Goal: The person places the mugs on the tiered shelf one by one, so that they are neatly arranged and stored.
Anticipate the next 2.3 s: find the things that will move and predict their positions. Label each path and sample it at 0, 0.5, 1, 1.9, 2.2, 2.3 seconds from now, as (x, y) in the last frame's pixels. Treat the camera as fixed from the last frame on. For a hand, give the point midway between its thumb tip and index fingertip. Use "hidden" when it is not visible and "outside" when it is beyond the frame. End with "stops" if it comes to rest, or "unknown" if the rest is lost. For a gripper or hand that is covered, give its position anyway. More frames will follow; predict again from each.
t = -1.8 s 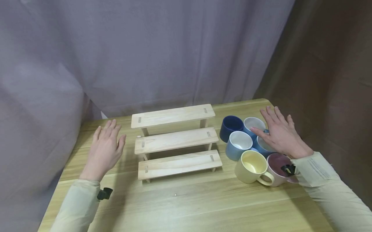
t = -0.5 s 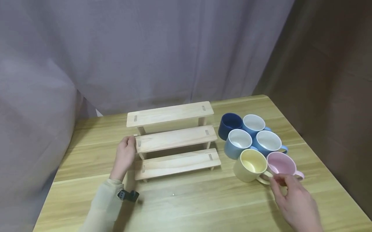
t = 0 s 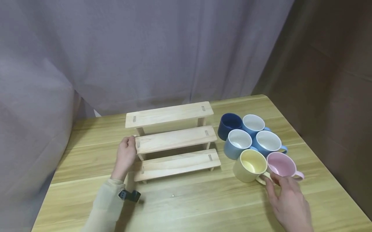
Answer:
yellow mug: (251, 166) (249, 166) (249, 166) (251, 163) (247, 156) (244, 154)
right hand: (273, 177) (264, 177) (264, 179) (270, 176) (267, 167) (265, 165)

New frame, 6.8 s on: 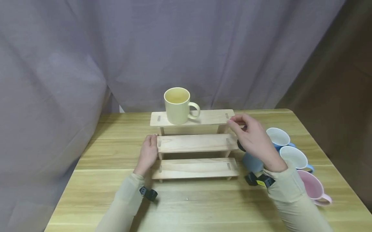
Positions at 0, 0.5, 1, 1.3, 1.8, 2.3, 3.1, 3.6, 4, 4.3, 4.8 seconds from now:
pink mug: (309, 187) (309, 187) (309, 187) (309, 187) (309, 187) (303, 188) (302, 190) (302, 192) (305, 193) (309, 194) (320, 187)
right hand: (235, 121) (292, 146) (330, 172) (333, 183) (329, 186) (332, 189) (327, 196) (324, 200) (326, 200) (332, 202) (347, 198)

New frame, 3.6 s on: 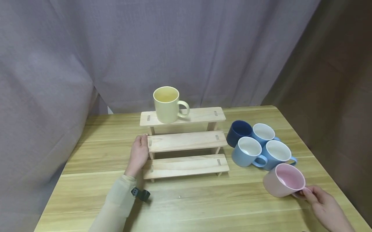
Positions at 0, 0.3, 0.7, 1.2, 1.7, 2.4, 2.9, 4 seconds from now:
pink mug: (284, 180) (286, 181) (289, 181) (298, 174) (291, 164) (268, 140) (250, 122) (212, 103)
right hand: (306, 189) (308, 189) (313, 190) (325, 185) (319, 172) (295, 146) (274, 126) (233, 103)

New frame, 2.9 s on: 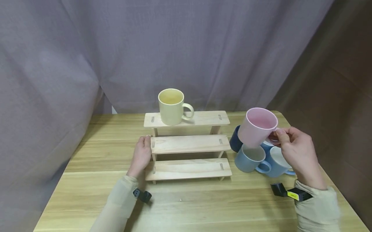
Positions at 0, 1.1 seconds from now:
pink mug: (257, 128) (216, 106)
right hand: (279, 131) (237, 107)

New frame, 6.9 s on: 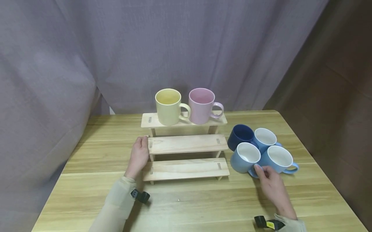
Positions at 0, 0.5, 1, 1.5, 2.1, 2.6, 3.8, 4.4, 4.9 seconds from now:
light blue mug with white inside: (245, 157) (245, 157) (247, 161) (252, 157) (249, 149) (223, 145) (180, 139) (173, 138) (172, 138)
right hand: (263, 167) (260, 166) (264, 168) (271, 165) (269, 158) (244, 150) (200, 139) (193, 139) (193, 138)

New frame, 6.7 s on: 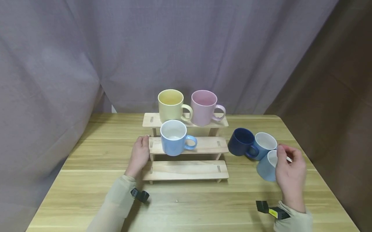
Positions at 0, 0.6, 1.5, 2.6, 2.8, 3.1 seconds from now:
right hand: (285, 146) (295, 161) (298, 165) (303, 169) (304, 172) (301, 173)

